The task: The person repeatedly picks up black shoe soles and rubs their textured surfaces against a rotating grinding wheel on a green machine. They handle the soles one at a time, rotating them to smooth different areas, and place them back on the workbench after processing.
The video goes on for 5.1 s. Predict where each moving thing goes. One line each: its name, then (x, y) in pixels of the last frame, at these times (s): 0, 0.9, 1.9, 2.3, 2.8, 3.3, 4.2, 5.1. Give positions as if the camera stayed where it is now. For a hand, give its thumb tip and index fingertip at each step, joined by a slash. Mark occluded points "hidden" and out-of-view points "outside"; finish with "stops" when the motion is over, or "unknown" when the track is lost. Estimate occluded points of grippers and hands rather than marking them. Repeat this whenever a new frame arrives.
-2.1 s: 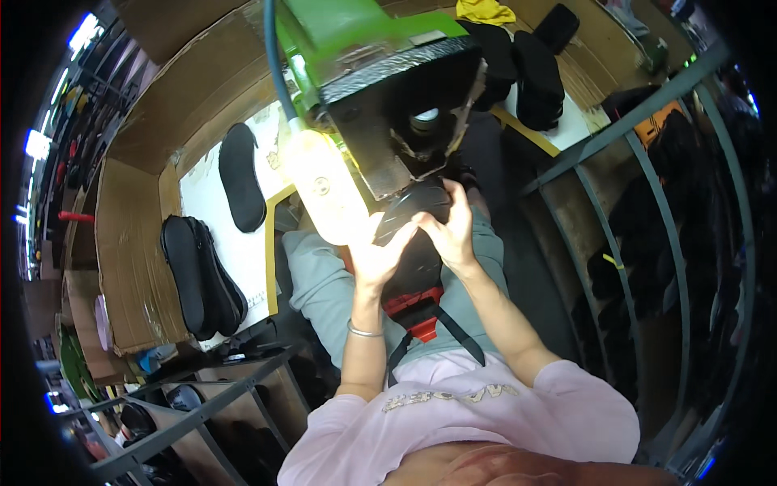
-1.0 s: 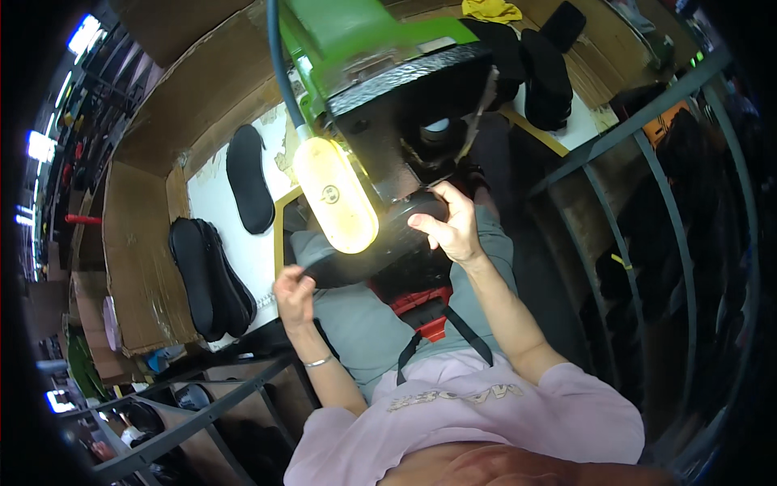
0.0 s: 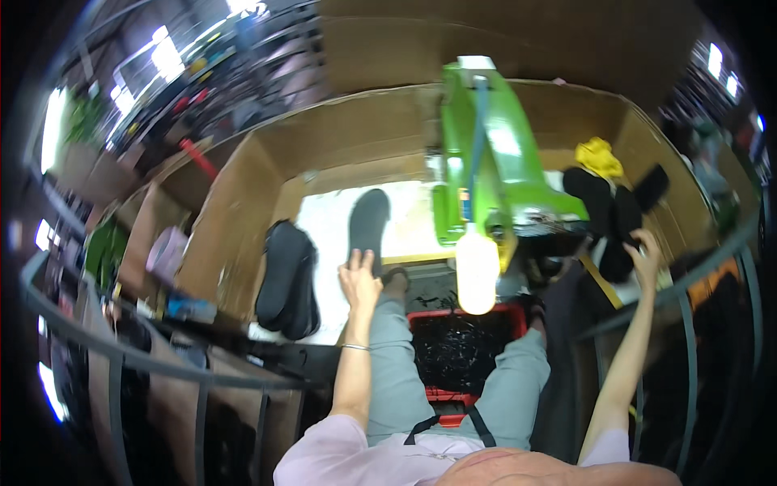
black shoe sole: (367, 231) (511, 350) (494, 323) (473, 340) (502, 352) (523, 317) (469, 356) (354, 226)
left hand: (373, 280)/(368, 253) (512, 329)/(507, 322) (438, 314)/(433, 294) (427, 370)/(428, 354) (502, 327)/(501, 316) (477, 335)/(470, 314) (462, 367)/(461, 359) (301, 312)/(291, 303)
right hand: (628, 247)/(634, 235) (494, 405)/(495, 390) (552, 304)/(561, 287) (500, 320)/(511, 308) (483, 400)/(481, 390) (579, 300)/(581, 291) (472, 361)/(484, 347) (410, 298)/(410, 282)

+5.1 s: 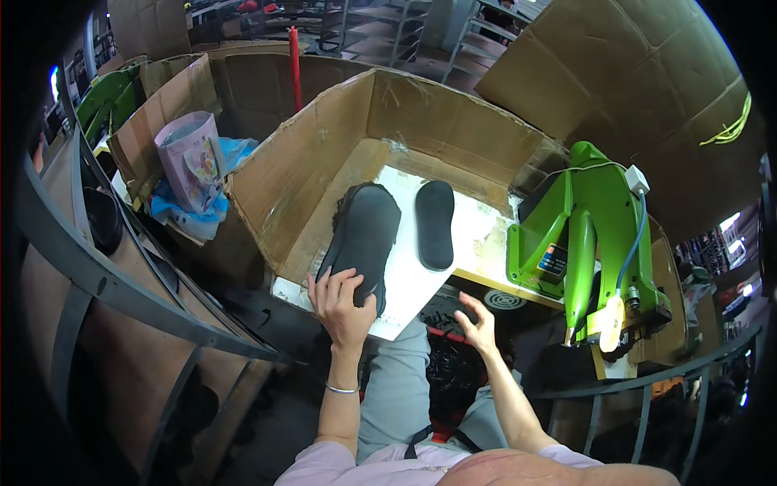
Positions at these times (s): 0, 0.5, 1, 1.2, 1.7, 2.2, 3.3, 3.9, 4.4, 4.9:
black shoe sole: (361, 243) (479, 372) (526, 380) (531, 389) (538, 368) (508, 377) (525, 364) (501, 374) (477, 235) (475, 235)
black shoe sole: hidden (360, 246) (360, 246) (360, 246) (360, 246) (360, 246) (360, 246) (360, 246) (362, 248) (444, 331)
left hand: (363, 291)/(360, 279) (489, 375)/(483, 360) (551, 365)/(538, 366) (551, 370)/(548, 363) (513, 351)/(513, 334) (501, 376)/(500, 366) (497, 333)/(498, 312) (454, 389)/(451, 383) (356, 289)/(334, 259) (455, 352)/(446, 345)
right hand: (456, 314)/(461, 299) (458, 401)/(459, 379) (480, 421)/(481, 409) (509, 428)/(509, 414) (577, 371)/(583, 359) (536, 356)/(553, 346) (573, 352)/(574, 344) (539, 356)/(549, 355) (474, 278)/(478, 264) (487, 375)/(505, 340)

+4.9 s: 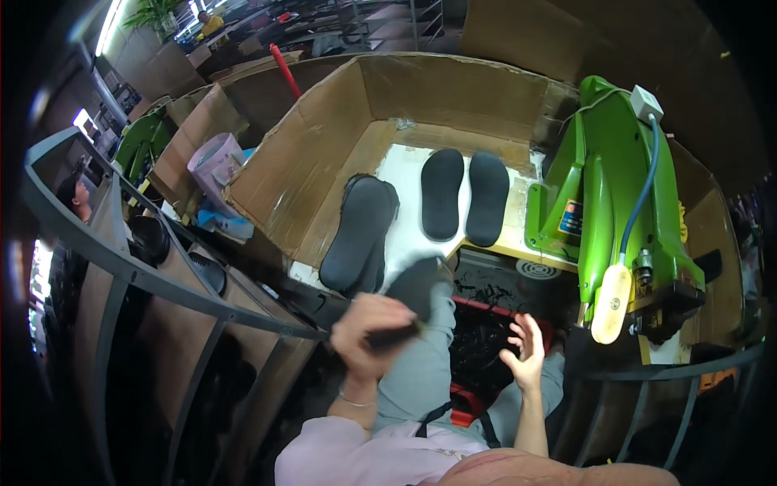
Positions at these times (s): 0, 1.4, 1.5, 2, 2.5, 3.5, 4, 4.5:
black shoe sole: (407, 304) (575, 345) (561, 343) (523, 348) (545, 366) (513, 345) (505, 340) (442, 191)
left hand: (422, 326)/(404, 318) (556, 335)/(553, 320) (537, 323)/(536, 309) (472, 368)/(474, 356) (559, 350)/(557, 340) (465, 365)/(462, 358) (400, 304)/(400, 295) (356, 284)/(342, 274)
right hand: (500, 354)/(525, 315) (633, 335)/(636, 325) (620, 335)/(627, 323) (568, 338)/(581, 329) (517, 404)/(521, 387) (555, 341)/(564, 332) (529, 364)/(537, 361) (450, 291)/(460, 263)

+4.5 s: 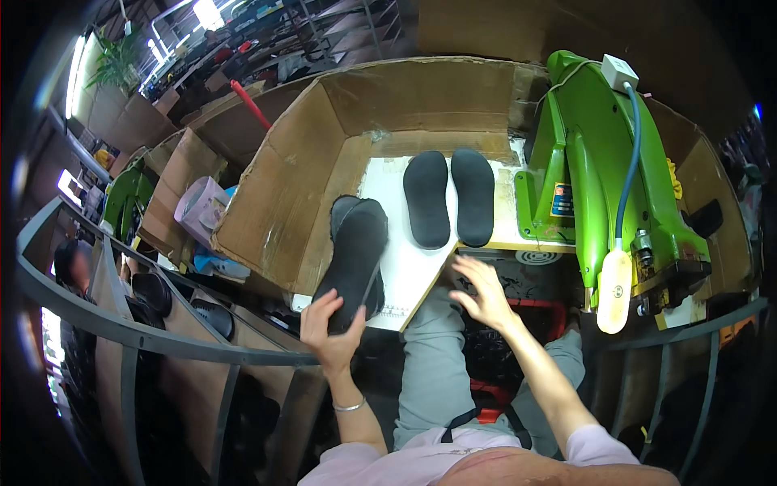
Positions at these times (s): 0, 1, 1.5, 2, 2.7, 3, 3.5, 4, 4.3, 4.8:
black shoe sole: (352, 261) (580, 356) (574, 331) (548, 351) (601, 334) (544, 332) (539, 350) (488, 199) (477, 194) (477, 194)
black shoe sole: hidden (360, 259) (360, 259) (360, 259) (360, 259) (360, 259) (360, 259) (360, 259) (364, 265) (572, 352)
left hand: (358, 308)/(341, 302) (572, 346)/(572, 333) (525, 328)/(519, 315) (550, 343)/(550, 332) (570, 335)/(567, 320) (500, 306)/(499, 291) (502, 373)/(497, 371) (381, 309)/(351, 276) (357, 324)/(351, 307) (587, 329)/(584, 323)
right hand: (452, 297)/(458, 267) (584, 397)/(592, 381) (621, 323)/(628, 310) (566, 325)/(588, 305) (647, 325)/(648, 316) (613, 311)/(617, 301) (566, 320)/(582, 315) (502, 246)/(499, 235) (491, 311)/(501, 280) (541, 399)/(545, 376)

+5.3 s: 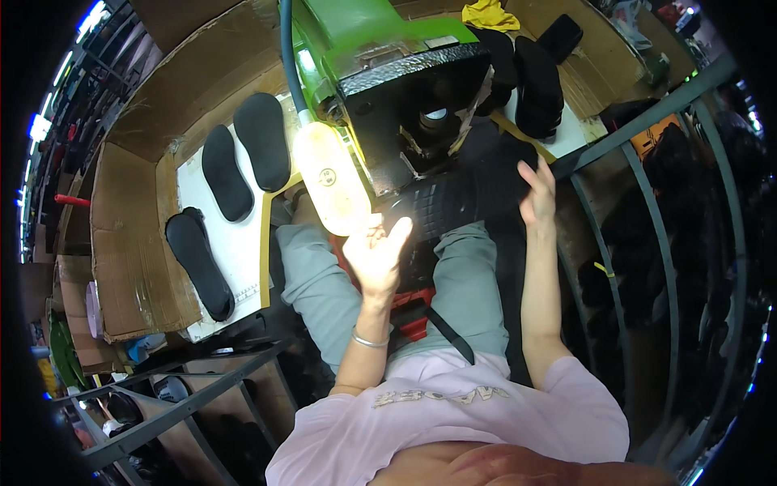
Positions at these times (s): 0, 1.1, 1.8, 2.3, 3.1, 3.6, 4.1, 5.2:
black shoe sole: (455, 198) (439, 236) (417, 218) (397, 241) (227, 175) (224, 170) stops
black shoe sole: (199, 265) (199, 265) (199, 265) (199, 265) (188, 268) (198, 278) (440, 241) (392, 247)
left hand: (403, 223)/(388, 217) (425, 211)/(419, 198) (349, 250)/(335, 236) (396, 265)/(388, 259) (235, 292)/(215, 288) (247, 315)/(240, 322) (437, 213)/(427, 222) (390, 269)/(383, 256)
right hand: (521, 167)/(523, 144) (435, 291)/(430, 269) (478, 171)/(474, 152) (400, 211)/(425, 190) (262, 218)/(252, 212) (388, 283)/(391, 227) (441, 300)/(436, 271) (391, 214)/(412, 178)

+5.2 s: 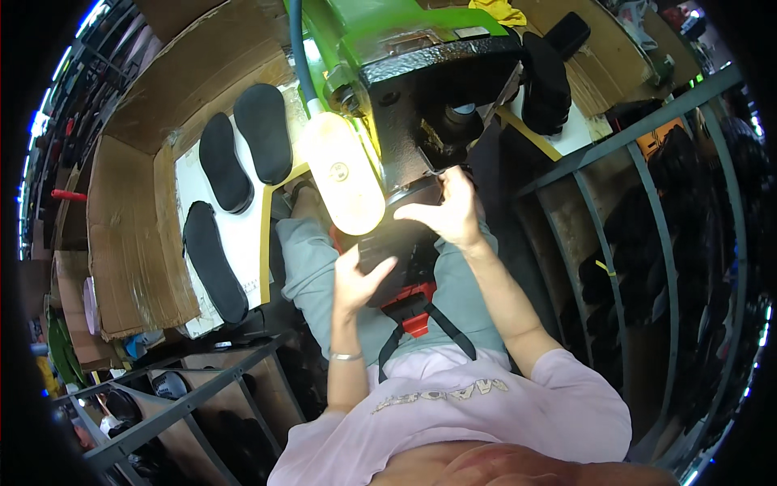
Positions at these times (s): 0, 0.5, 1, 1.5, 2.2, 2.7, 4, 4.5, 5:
black shoe sole: (398, 243) (451, 221) (376, 229) (392, 229) (348, 251) (252, 135) (263, 133) stops
black shoe sole: (214, 261) (214, 261) (214, 261) (214, 261) (214, 261) (219, 258) (468, 202) (370, 238) (441, 227)
left hand: (393, 264)/(387, 251) (426, 225)/(410, 209) (311, 238)/(302, 223) (338, 266)/(333, 257) (285, 263)/(283, 254) (273, 302)/(242, 287) (421, 216)/(407, 204) (302, 250)/(292, 238) (436, 206)/(428, 195)
right hand: (397, 209)/(419, 173) (497, 242)/(495, 224) (453, 185)/(455, 164) (448, 193)/(455, 179) (400, 217)/(409, 205) (289, 178)/(281, 157) (534, 179)/(542, 151) (420, 203)/(430, 174) (445, 246)/(446, 226)

